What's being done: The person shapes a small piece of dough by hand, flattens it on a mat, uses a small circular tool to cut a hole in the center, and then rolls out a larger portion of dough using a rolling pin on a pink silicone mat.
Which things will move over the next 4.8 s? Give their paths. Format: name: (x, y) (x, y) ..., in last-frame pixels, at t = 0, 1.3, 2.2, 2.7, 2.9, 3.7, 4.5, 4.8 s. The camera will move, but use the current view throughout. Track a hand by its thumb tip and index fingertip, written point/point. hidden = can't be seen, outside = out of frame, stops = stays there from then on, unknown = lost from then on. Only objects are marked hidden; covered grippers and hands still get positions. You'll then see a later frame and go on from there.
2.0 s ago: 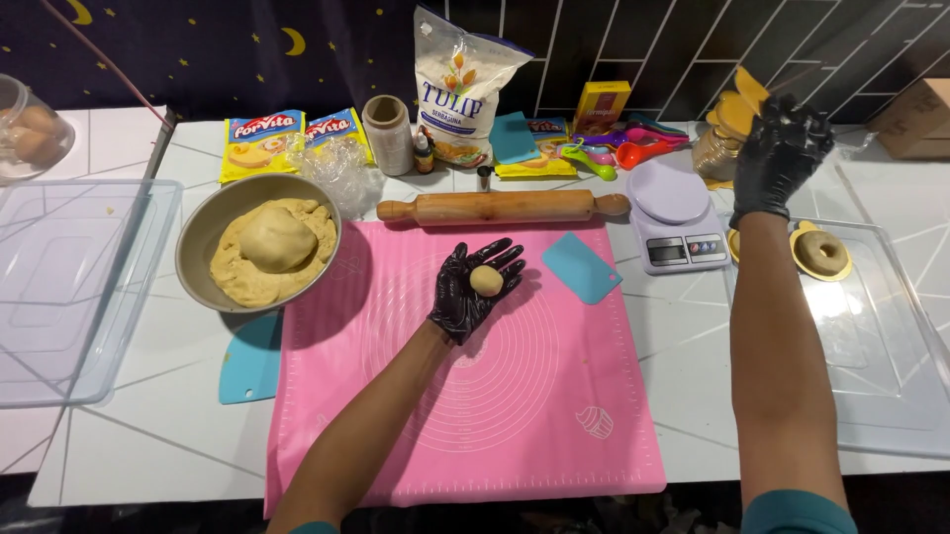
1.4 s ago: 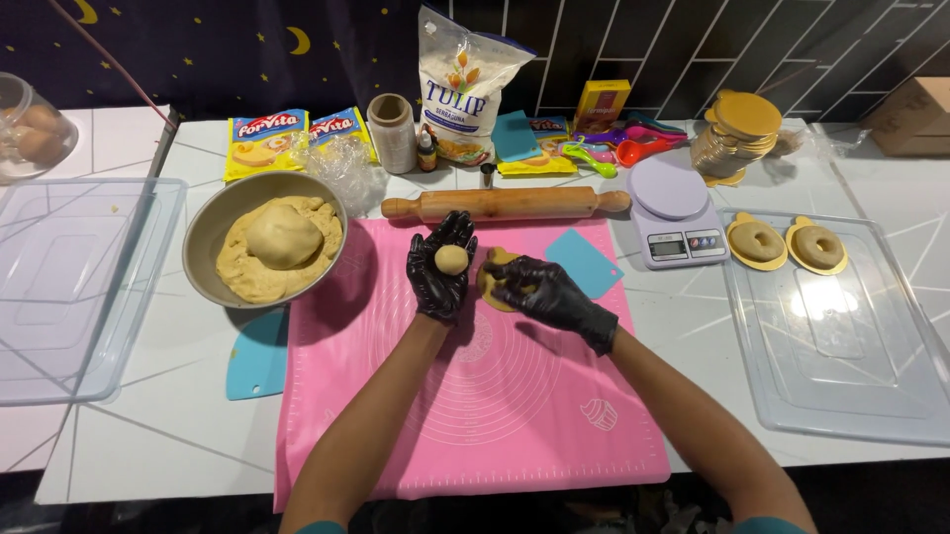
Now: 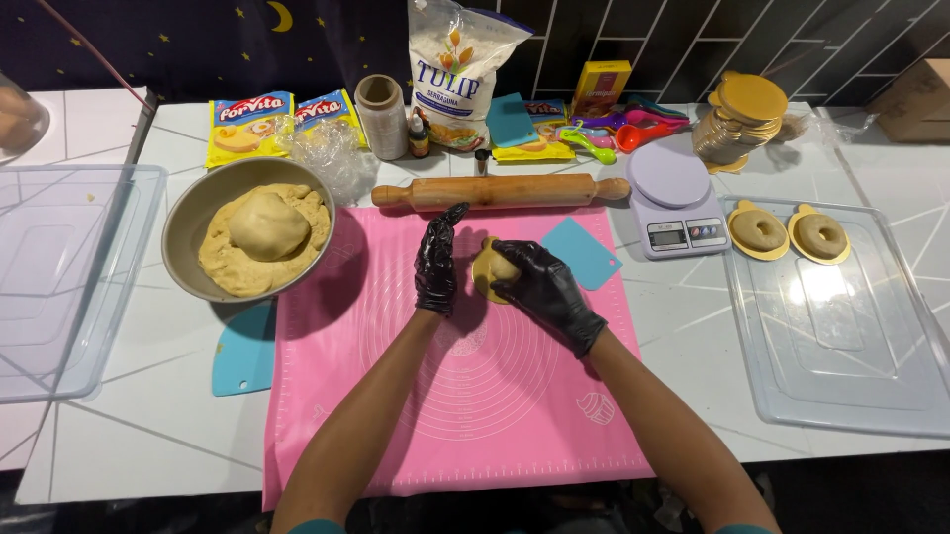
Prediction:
left hand: (486, 248)/(475, 231) (466, 224)/(462, 209) (471, 245)/(466, 234) (450, 241)/(452, 236) (463, 232)/(458, 214) (454, 225)/(456, 206) (466, 218)/(463, 205) (465, 220)/(456, 207)
right hand: (490, 288)/(494, 244) (488, 295)/(499, 241) (490, 319)/(487, 260) (490, 313)/(491, 263) (488, 312)/(490, 262) (485, 327)/(483, 268) (490, 308)/(491, 270) (516, 285)/(496, 262)

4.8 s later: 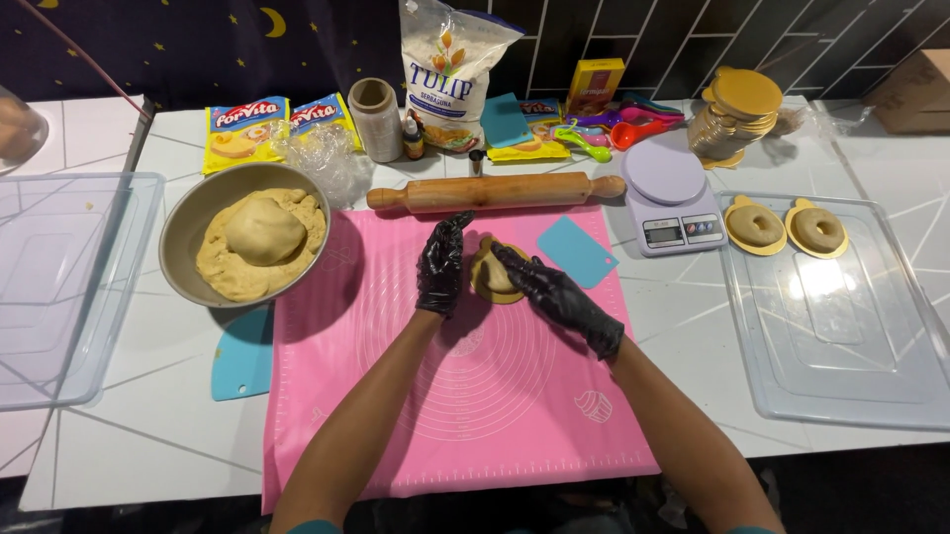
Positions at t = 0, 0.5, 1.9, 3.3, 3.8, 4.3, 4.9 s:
left hand: (466, 223)/(456, 210) (470, 223)/(458, 210) (542, 310)/(511, 248) (529, 304)/(530, 267) (537, 307)/(511, 256) (533, 321)/(528, 260) (530, 325)/(519, 271)
right hand: (518, 288)/(498, 265) (492, 325)/(487, 274) (516, 308)/(521, 243) stops

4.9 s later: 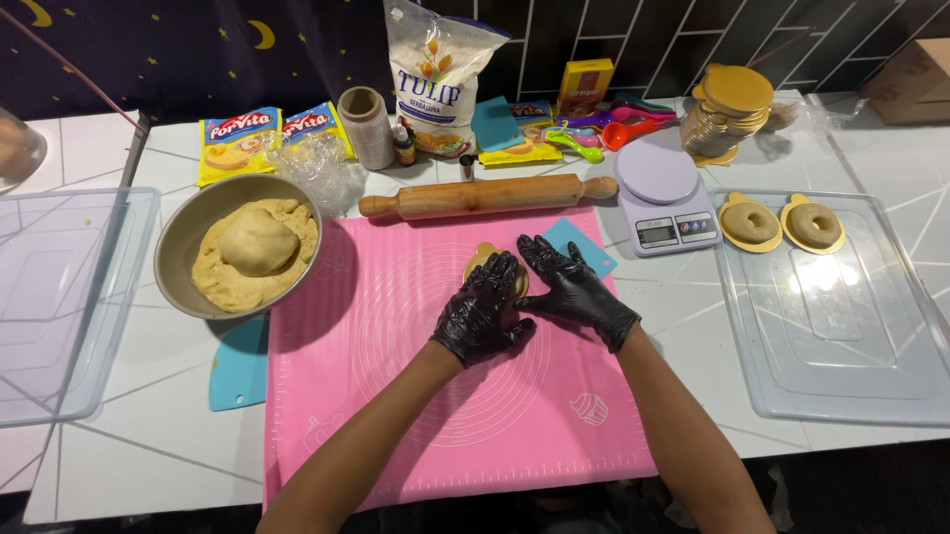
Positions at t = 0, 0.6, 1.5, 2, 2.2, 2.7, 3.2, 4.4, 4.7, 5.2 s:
left hand: (530, 327)/(518, 273) (493, 321)/(463, 241) (496, 319)/(465, 243) (495, 293)/(459, 239) (490, 281)/(458, 239) (489, 282)/(456, 240) (480, 275)/(458, 240) (504, 311)/(518, 279) (500, 306)/(515, 273) (513, 317)/(523, 280)
right hand: (509, 313)/(519, 247) (510, 324)/(505, 254) (498, 345)/(482, 281) (501, 296)/(523, 235) (504, 288)/(530, 228) (502, 311)/(492, 261) (498, 312)/(490, 263) (530, 270)/(524, 236) (532, 273)/(522, 241) (533, 278)/(518, 245)

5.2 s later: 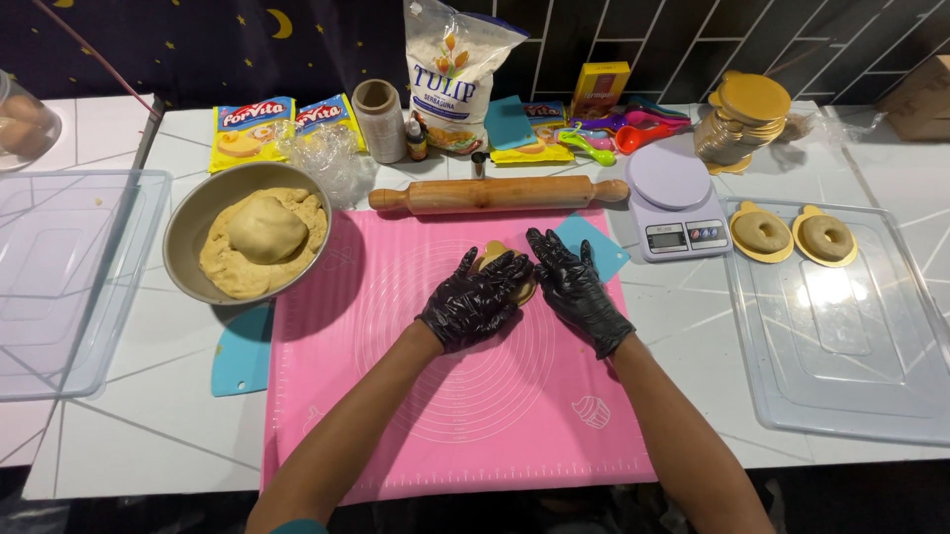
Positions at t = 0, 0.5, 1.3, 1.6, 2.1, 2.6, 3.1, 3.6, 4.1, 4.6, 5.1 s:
left hand: (519, 312)/(530, 275) (522, 321)/(495, 244) (524, 325)/(520, 252) (525, 324)/(527, 258) (524, 319)/(532, 269) (527, 326)/(505, 241) (525, 325)/(497, 242) (529, 326)/(521, 249) (530, 322)/(534, 264) (530, 320)/(546, 279) (511, 285)/(482, 235)
right hand: (540, 275)/(527, 241) (526, 275)/(532, 234) (526, 276)/(545, 230) (526, 276)/(543, 232) (542, 264)/(545, 229) (543, 267)/(545, 232) stops

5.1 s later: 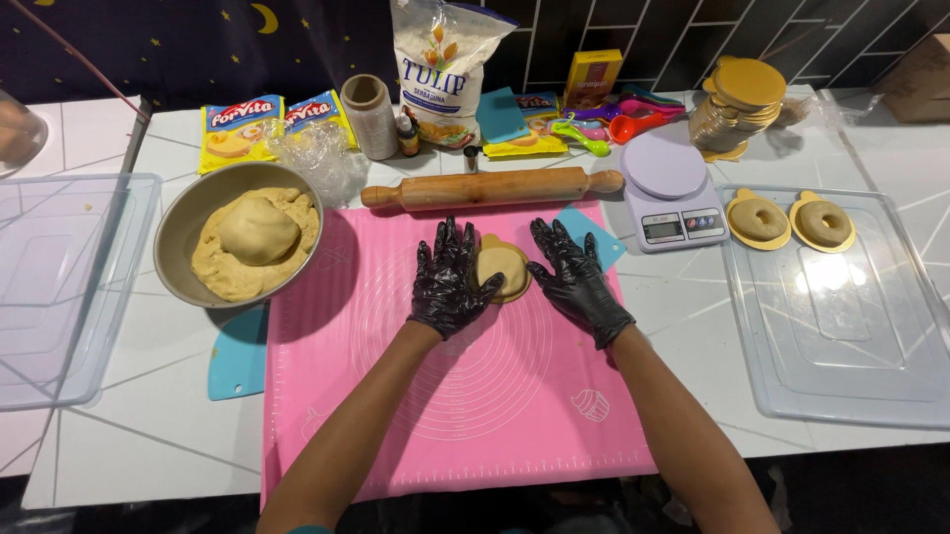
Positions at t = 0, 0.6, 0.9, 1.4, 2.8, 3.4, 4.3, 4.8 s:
left hand: (502, 279)/(472, 229) (504, 273)/(458, 229) (496, 269)/(461, 230) (487, 265)/(460, 230) (510, 270)/(461, 228) (502, 263)/(457, 226) (488, 257)/(457, 226) (492, 260)/(457, 228)
right hand: (528, 266)/(529, 229) (528, 267)/(529, 228) (528, 268)/(530, 230) (529, 267)/(529, 229) (519, 266)/(537, 223) (521, 263)/(528, 226) (500, 314)/(490, 258) (504, 310)/(496, 252)

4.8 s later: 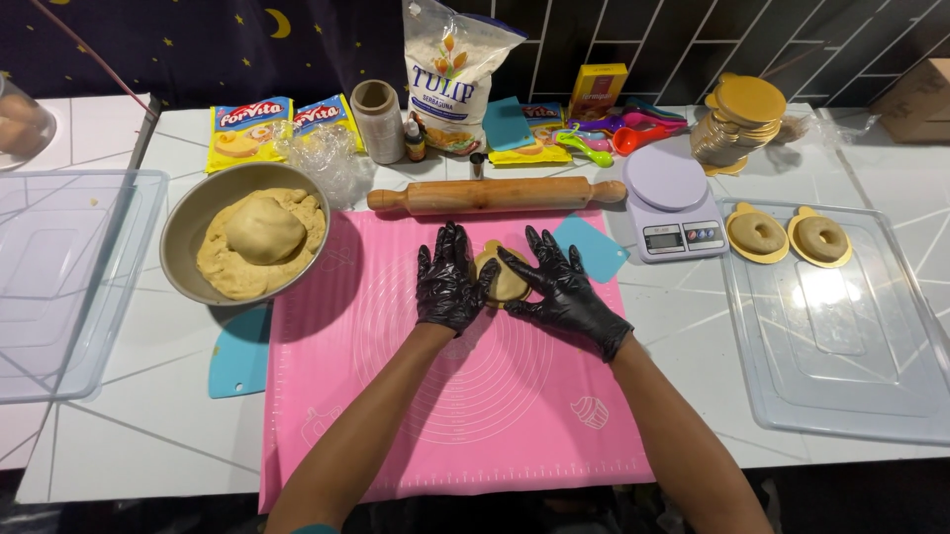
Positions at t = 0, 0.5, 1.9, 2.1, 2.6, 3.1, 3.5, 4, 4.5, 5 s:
left hand: (494, 265)/(459, 233) (496, 261)/(457, 231) (517, 313)/(532, 282) (514, 312)/(528, 276) (515, 314)/(510, 266) (519, 324)/(526, 279) (514, 309)/(510, 263) (518, 318)/(523, 281) (527, 318)/(533, 304) (482, 258)/(488, 239)

